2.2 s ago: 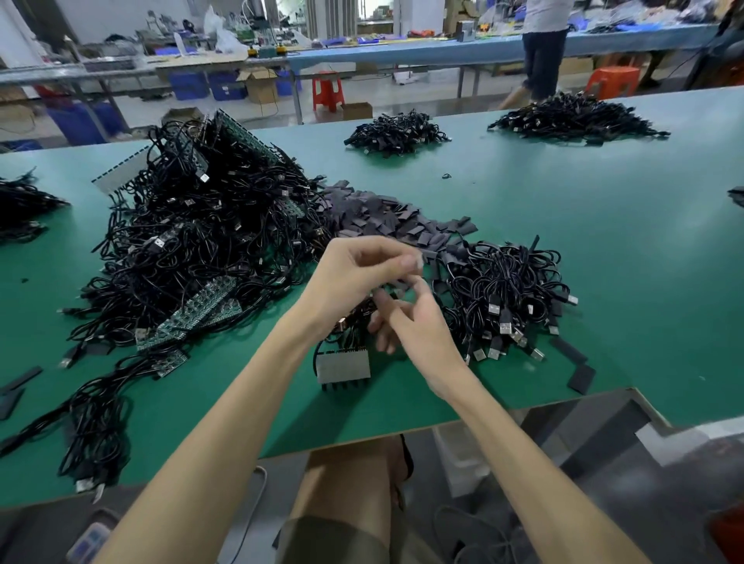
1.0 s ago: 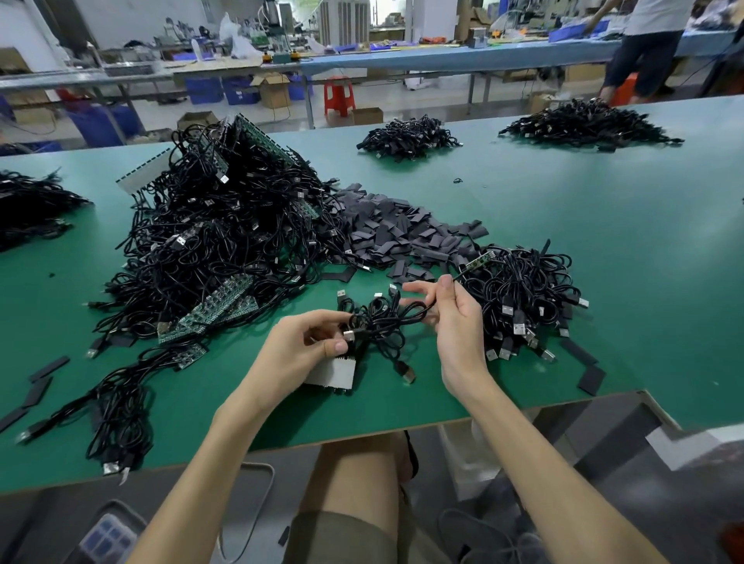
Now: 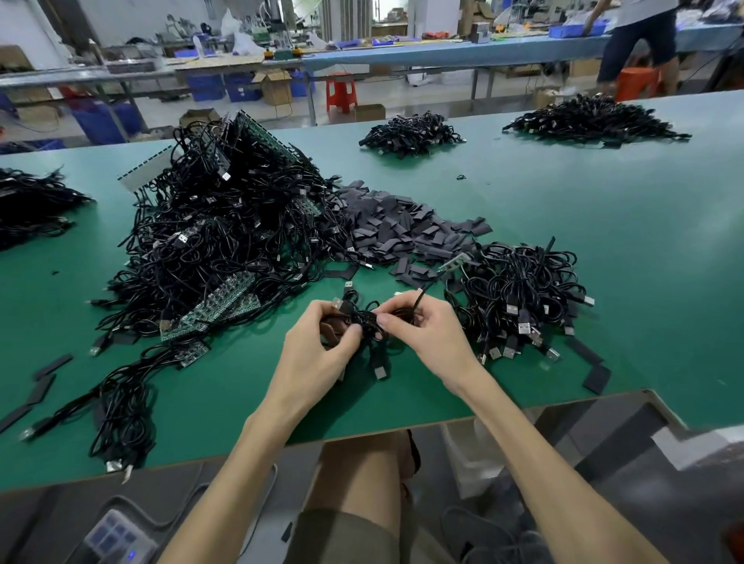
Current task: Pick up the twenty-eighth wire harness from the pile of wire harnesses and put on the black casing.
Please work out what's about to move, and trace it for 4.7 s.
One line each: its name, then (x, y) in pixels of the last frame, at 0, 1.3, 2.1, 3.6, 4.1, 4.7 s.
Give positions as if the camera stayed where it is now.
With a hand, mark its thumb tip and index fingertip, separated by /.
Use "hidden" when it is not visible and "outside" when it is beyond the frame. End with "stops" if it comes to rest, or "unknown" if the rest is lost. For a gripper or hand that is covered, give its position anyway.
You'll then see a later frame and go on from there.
circuit board panel with bunch of black cables: (349, 328) (301, 315) (263, 335) stops
black USB wire harness with small board: (412, 307) (410, 302) (411, 341) (407, 348) (412, 358) (416, 362)
flat black casing sleeve: hidden hidden hidden (398, 289) (378, 275) (378, 280)
left hand: (361, 326)/(348, 317) (277, 326)/(271, 299) (405, 285)/(415, 278) (396, 300)/(403, 281) (383, 283)/(390, 271) (373, 279)/(383, 271)
right hand: (377, 320)/(379, 313) (407, 293)/(413, 288) (414, 294)/(396, 295) (412, 286)/(402, 300) (411, 288)/(403, 288) (406, 285)/(410, 276)

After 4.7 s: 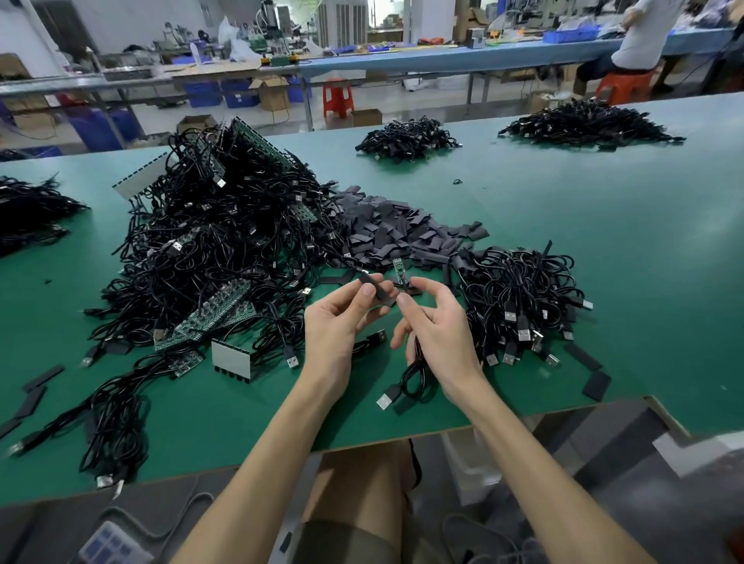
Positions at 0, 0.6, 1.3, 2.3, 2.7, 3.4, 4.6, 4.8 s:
black USB wire harness with small board: (414, 370) (418, 379) (416, 390) (416, 401) stops
flat black casing sleeve: (374, 287) (361, 281) (357, 277) (366, 282) (359, 280) (367, 283) (381, 296) (385, 296)
left hand: (370, 286)/(380, 278) (357, 280)/(367, 273) (359, 284)/(365, 277) (363, 282)/(369, 277) (354, 281)/(361, 277) (361, 281)/(365, 271) (377, 290)/(374, 275) (384, 294)/(381, 277)
right hand: (403, 293)/(407, 283) (396, 296)/(390, 308) (383, 310)/(387, 307) (388, 311)/(395, 317) (393, 308)/(398, 315) (392, 308)/(398, 314) (390, 310)/(397, 317) (394, 308)/(404, 312)

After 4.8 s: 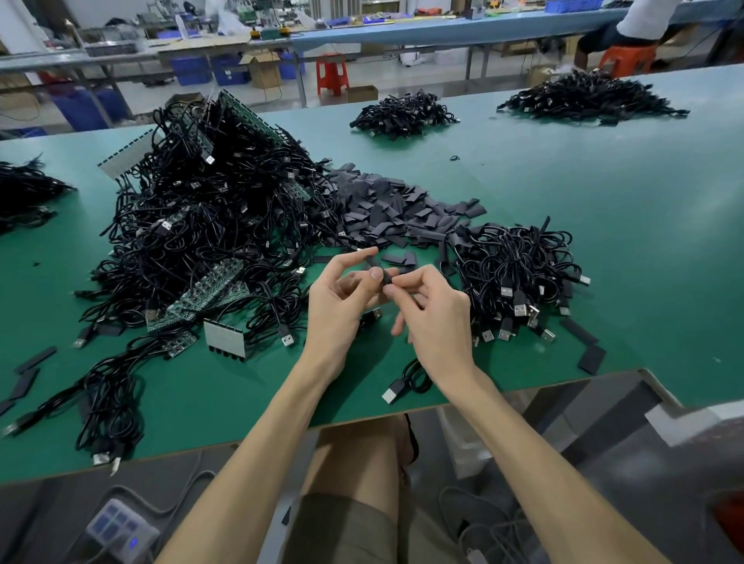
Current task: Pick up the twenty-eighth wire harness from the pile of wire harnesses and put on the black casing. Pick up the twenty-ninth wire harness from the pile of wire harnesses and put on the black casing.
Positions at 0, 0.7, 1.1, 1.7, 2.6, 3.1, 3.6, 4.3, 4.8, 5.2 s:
circuit board panel with bunch of black cables: (252, 326) (252, 326) (252, 326) (252, 326) (252, 326) (252, 326) (252, 326) (343, 324) (345, 321) (342, 316)
black USB wire harness with small board: (412, 373) (412, 373) (413, 373) (403, 335) (481, 280) (497, 276) hidden hidden hidden hidden
flat black casing sleeve: (380, 273) (381, 274) (383, 275) (385, 242) hidden hidden hidden hidden hidden hidden
left hand: (379, 271)/(376, 254) (372, 263)/(383, 253) (374, 266)/(389, 257) (373, 253)/(380, 248) (490, 257)/(486, 259) (491, 269)/(490, 261) (438, 265)/(437, 251) (360, 265)/(348, 260) (356, 332)/(347, 315) (348, 321)/(345, 313)
right hand: (389, 285)/(400, 289) (388, 287)/(404, 289) (385, 291)/(401, 291) (401, 274)/(390, 295) (402, 309)/(390, 305) unknown

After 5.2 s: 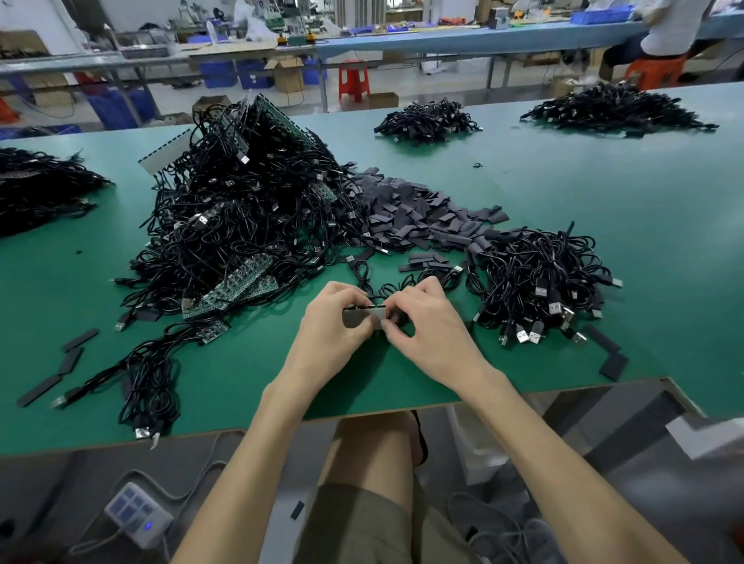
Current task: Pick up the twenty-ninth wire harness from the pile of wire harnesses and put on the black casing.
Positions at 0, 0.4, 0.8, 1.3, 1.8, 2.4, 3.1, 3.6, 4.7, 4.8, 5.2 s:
circuit board panel with bunch of black cables: (370, 312) (370, 313) (353, 297) (319, 298) (290, 289) stops
black USB wire harness with small board: hidden hidden (401, 290) (458, 276) (436, 277) (438, 271) (442, 268) (426, 274) (427, 277) (427, 276) (421, 278)
flat black casing sleeve: hidden hidden hidden hidden hidden hidden (399, 285) (404, 297) (415, 290) (413, 285) (406, 277)
left hand: (372, 318)/(369, 310) (375, 316)/(373, 312) (348, 300)/(344, 297) (299, 305)/(297, 297) (368, 305)/(352, 298) (413, 277)/(407, 266) (389, 287)/(401, 277) (393, 292)/(403, 290) (412, 299)/(417, 277) (409, 295)/(411, 276) (400, 285)/(403, 275)
right hand: (383, 321)/(388, 316) (384, 322)/(392, 321) (395, 294)/(398, 296) (475, 267)/(471, 269) (444, 269)/(432, 266) (440, 267)/(436, 268) (444, 262)/(441, 267) (426, 271)/(423, 278) (426, 282)/(433, 278) (427, 281)/(433, 278) (427, 277)/(426, 280)

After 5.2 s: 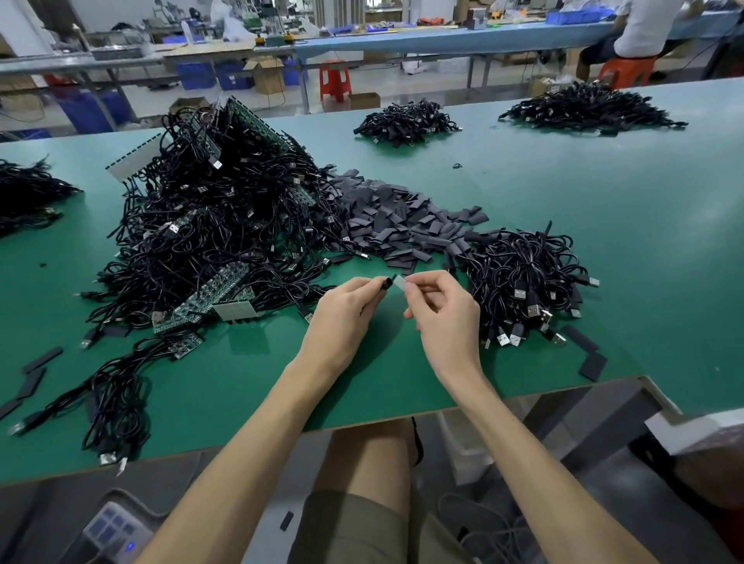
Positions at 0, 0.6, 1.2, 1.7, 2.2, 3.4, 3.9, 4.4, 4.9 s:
flat black casing sleeve: (387, 283) (386, 287) (382, 292) (383, 293) (385, 294) (384, 297) (376, 295) (376, 300) (380, 303)
left hand: (381, 291)/(384, 281) (370, 306)/(381, 273) (367, 311)/(389, 282) (377, 305)/(398, 288) (367, 303)/(387, 290) (361, 296)/(381, 296) (365, 280)/(366, 301) (372, 284)/(369, 306) (377, 290)/(380, 307)
right hand: (408, 283)/(407, 285) (403, 291)/(402, 296) (398, 292)/(405, 298) (397, 293)/(409, 300) (408, 300)/(400, 297) (399, 302)/(394, 300) (394, 304)/(388, 299) (391, 309)/(387, 306) (391, 309)/(388, 307)

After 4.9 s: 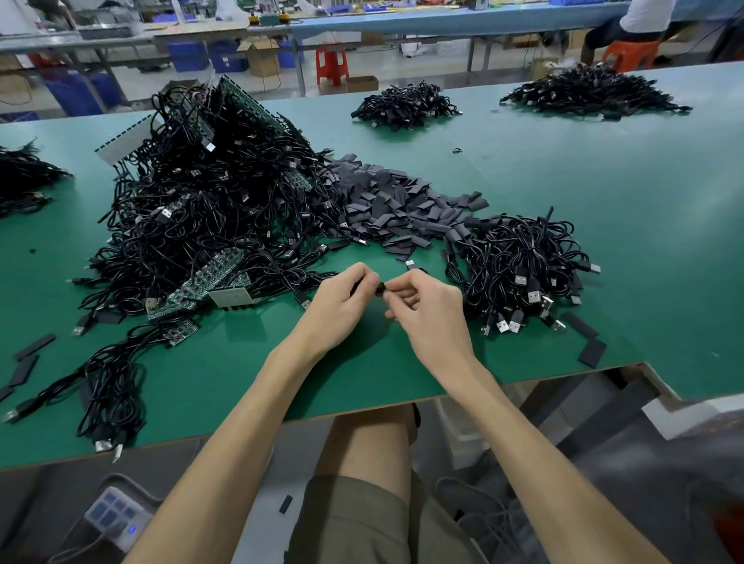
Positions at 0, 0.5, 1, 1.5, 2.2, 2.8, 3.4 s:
black USB wire harness with small board: (401, 283) (399, 279) (397, 280) (398, 280) (417, 292) (405, 291) (412, 270)
flat black casing sleeve: (378, 288) (376, 279) (375, 285) (372, 281) (422, 236) (440, 238) hidden
left hand: (374, 276)/(378, 293) (367, 267)/(374, 274) (367, 272)/(371, 285) (354, 261)/(371, 281) (395, 311)/(410, 290) (405, 297)/(391, 291) (429, 220)/(416, 237)
right hand: (389, 295)/(386, 292) (389, 290)/(389, 288) (387, 294)/(387, 291) (387, 292)/(390, 289) (424, 258)/(427, 257) (438, 256)/(439, 254) (413, 273)/(409, 270)

